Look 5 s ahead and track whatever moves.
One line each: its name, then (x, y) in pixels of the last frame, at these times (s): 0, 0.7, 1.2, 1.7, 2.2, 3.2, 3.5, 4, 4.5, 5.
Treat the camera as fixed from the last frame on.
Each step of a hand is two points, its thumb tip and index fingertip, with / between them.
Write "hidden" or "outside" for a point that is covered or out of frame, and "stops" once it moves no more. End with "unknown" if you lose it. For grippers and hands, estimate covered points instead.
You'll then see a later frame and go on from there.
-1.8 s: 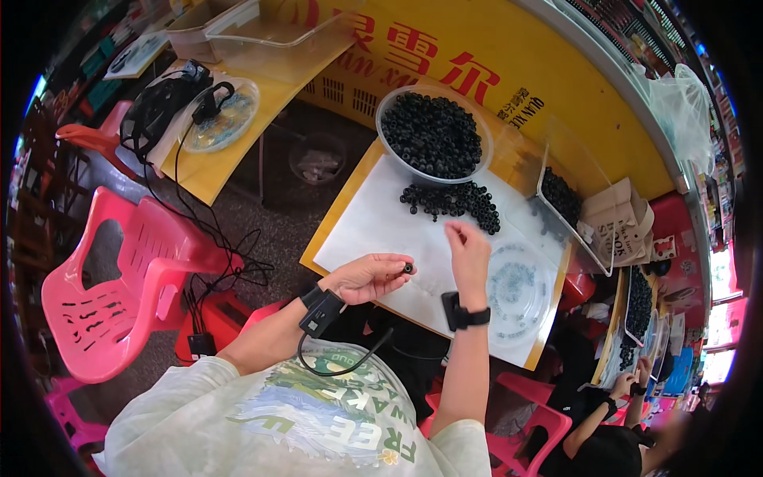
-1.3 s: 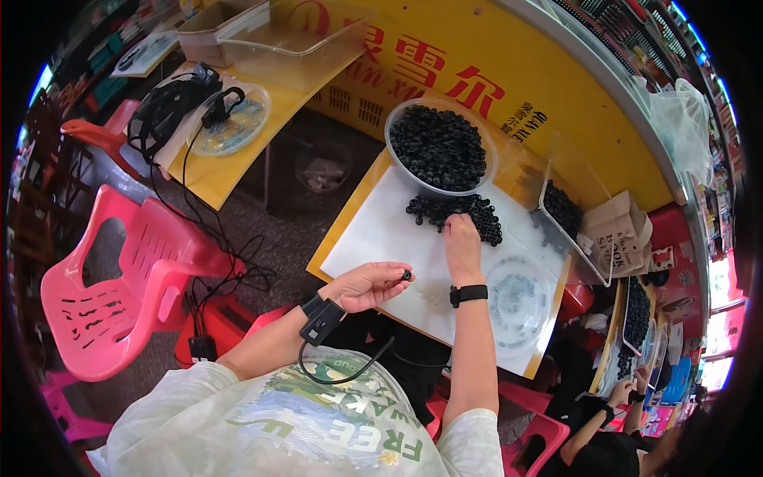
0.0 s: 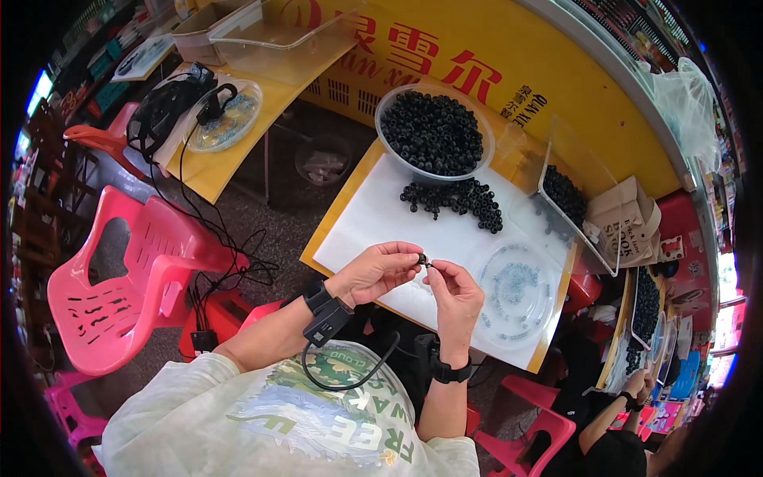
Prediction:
small black plastic cap: (422, 259) (422, 265) (424, 270) (419, 282) (432, 275) hidden hidden hidden hidden hidden
small black plastic cap: hidden hidden hidden hidden hidden (434, 213) (420, 254) (410, 248) (401, 244) (401, 245)
small black plastic insert: hidden hidden hidden hidden hidden hidden hidden (425, 259) (443, 255) (443, 255)
left hand: (412, 256)/(418, 252) (414, 263)/(421, 257) (417, 268)/(423, 261) (415, 277)/(421, 269) (413, 270)/(425, 272) (396, 248)/(406, 247) (410, 248)/(418, 247) (409, 253)/(415, 251) (395, 241)/(401, 240) (396, 243)/(402, 242)
right hand: (431, 272)/(434, 263) (426, 275)/(428, 268) (426, 281)/(432, 276) (414, 291)/(421, 275) (439, 283)/(443, 266) (431, 220)/(438, 208) (419, 261)/(424, 245) (430, 266)/(433, 257) (496, 282)/(496, 278) (509, 297)/(509, 291)

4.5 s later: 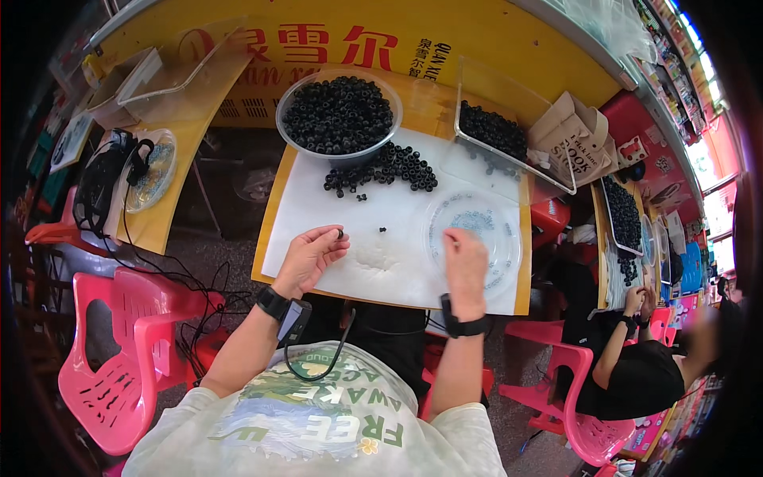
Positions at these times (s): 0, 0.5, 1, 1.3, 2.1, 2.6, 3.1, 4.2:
small black plastic cap: (340, 233) (341, 234) (385, 249) (379, 247) (361, 245) (364, 243) (371, 247) (369, 276)
small black plastic insert: (383, 229) (383, 229) (383, 229) (383, 229) (386, 237) (389, 242) (377, 249) hidden
tiny clear disc: hidden hidden (415, 239) (381, 243) hidden hidden hidden hidden
left hand: (332, 232)/(339, 229) (334, 234)/(341, 231) (374, 246)/(384, 241) (369, 247)/(377, 243) (353, 246)/(360, 243) (354, 242)/(363, 237) (359, 245)/(366, 241) (363, 275)/(369, 262)
right hand: (448, 239)/(448, 235) (471, 250)/(468, 243) (419, 250)/(419, 241) (388, 256)/(387, 244) (391, 238)/(384, 225) (397, 246)/(392, 236) (384, 254)/(384, 245) (368, 286)/(365, 268)

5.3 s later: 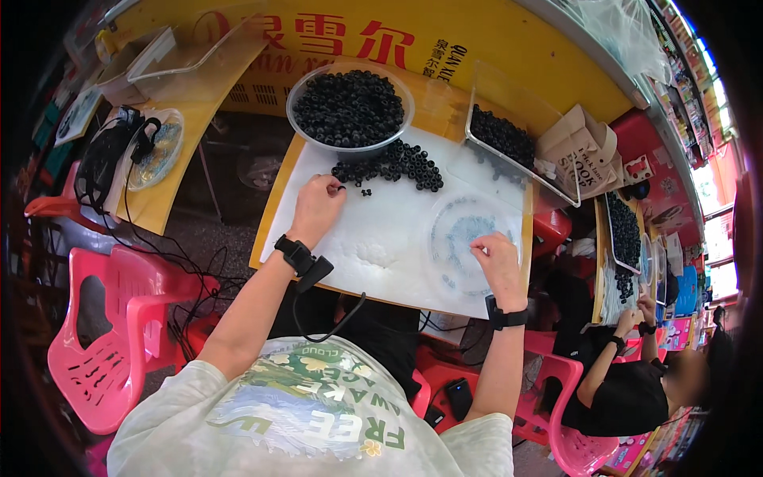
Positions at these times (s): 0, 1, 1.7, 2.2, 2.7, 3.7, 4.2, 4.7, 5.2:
small black plastic cap: (341, 187) (373, 250) (352, 235) (333, 233) (352, 229) (358, 240) (358, 251) (388, 225) hidden
small black plastic insert: hidden hidden hidden (371, 193) (373, 224) hidden hidden hidden hidden
left hand: (342, 191)/(337, 186) (365, 251)/(374, 243) (342, 236)/(351, 229) (324, 235)/(334, 227) (339, 230)/(349, 224) (348, 238)/(357, 231) (349, 248)/(356, 235) (357, 232)/(364, 227) (342, 184)/(340, 174)
right hand: (476, 251)/(476, 247) (384, 259)/(385, 250) (369, 234)/(370, 229) (379, 194)/(376, 190) (380, 223)/(378, 214) (363, 250)/(365, 244) (360, 258)/(362, 242) (394, 234)/(394, 218) (499, 218)/(502, 209)

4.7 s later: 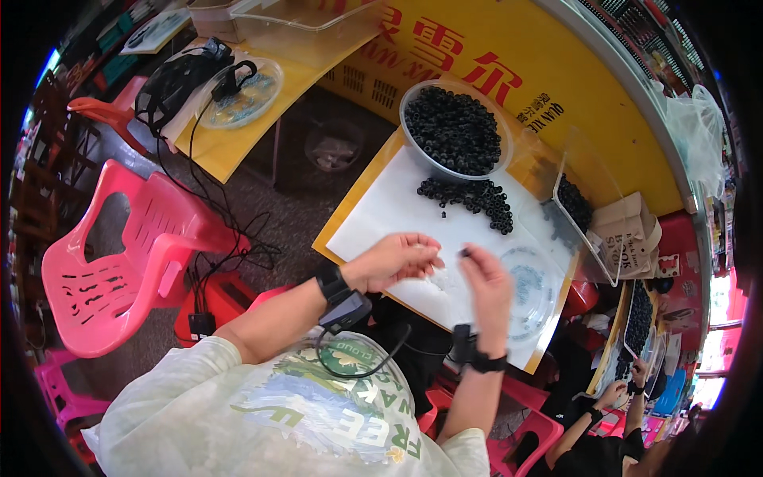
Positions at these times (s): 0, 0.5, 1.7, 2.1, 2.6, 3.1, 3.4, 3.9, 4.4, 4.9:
small black plastic cap: hidden (421, 190) (438, 263) (431, 263) (430, 264) (411, 247) (412, 245) (428, 259) (427, 266) (422, 284)
small black plastic insert: (444, 215) (444, 215) (444, 215) (444, 215) (444, 215) (446, 212) (441, 236) (434, 265) hidden hidden
left hand: (432, 249)/(437, 246) (424, 197)/(423, 187) (429, 262)/(438, 255) (426, 265)/(436, 254) (424, 265)/(431, 256) (403, 250)/(411, 240) (404, 246)/(412, 238) (420, 259)/(426, 251) (420, 263)/(428, 254) (417, 278)/(430, 270)
right hand: (467, 263)/(471, 248) (551, 275)/(555, 268) (453, 272)/(455, 264) (446, 271)/(448, 265) (435, 274)/(439, 263) (447, 216)/(450, 210) (444, 242)/(444, 233) (434, 272)/(438, 261) (427, 279)/(433, 268) (418, 290)/(424, 274)

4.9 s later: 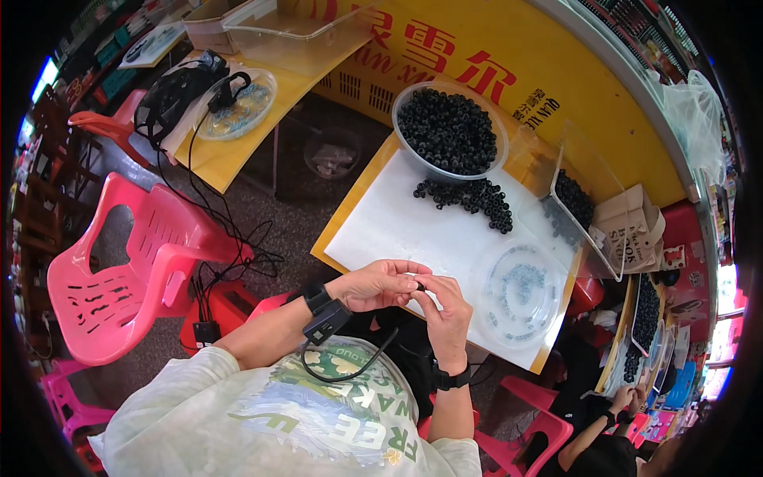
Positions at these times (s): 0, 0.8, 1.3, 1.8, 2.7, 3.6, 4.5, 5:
small black plastic cap: hidden (416, 189) (413, 195) (448, 269) (432, 269) (406, 254) (425, 252) (431, 257)
left hand: (415, 281)/(428, 273) (414, 192)/(405, 187) (414, 199)/(412, 190) (441, 260)/(447, 261) (423, 268)/(431, 266) (397, 248)/(404, 249) (414, 249)/(422, 245) (419, 255)/(428, 249)
right hand: (417, 293)/(422, 276) (540, 288)/(542, 281) (516, 281)/(519, 279) (478, 288)/(483, 286) (437, 276)/(443, 269) (445, 215)/(445, 211) (445, 265)/(447, 256) (441, 269)/(443, 260)

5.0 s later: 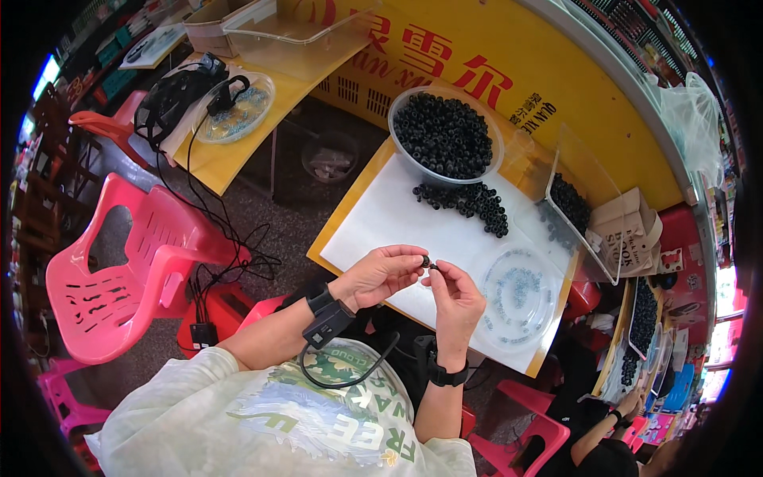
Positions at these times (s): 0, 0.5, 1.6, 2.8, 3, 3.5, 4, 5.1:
small black plastic cap: (426, 261) (426, 267) (422, 288) hidden hidden hidden hidden hidden
small black plastic cap: hidden hidden hidden (418, 201) (419, 261) (415, 257) (413, 256) hidden
left hand: (414, 259)/(423, 253) (417, 264)/(425, 258) (415, 283)/(432, 268) (413, 204)/(413, 204) (416, 252)/(418, 251) (409, 253)/(414, 251) (409, 252)/(414, 250) (410, 282)/(421, 281)
right hand: (436, 273)/(438, 264) (425, 279)/(429, 271) (415, 295)/(421, 280) (515, 301)/(515, 296) (514, 305)/(513, 301) (519, 311)/(523, 302) (527, 312)/(530, 305) (419, 293)/(425, 289)

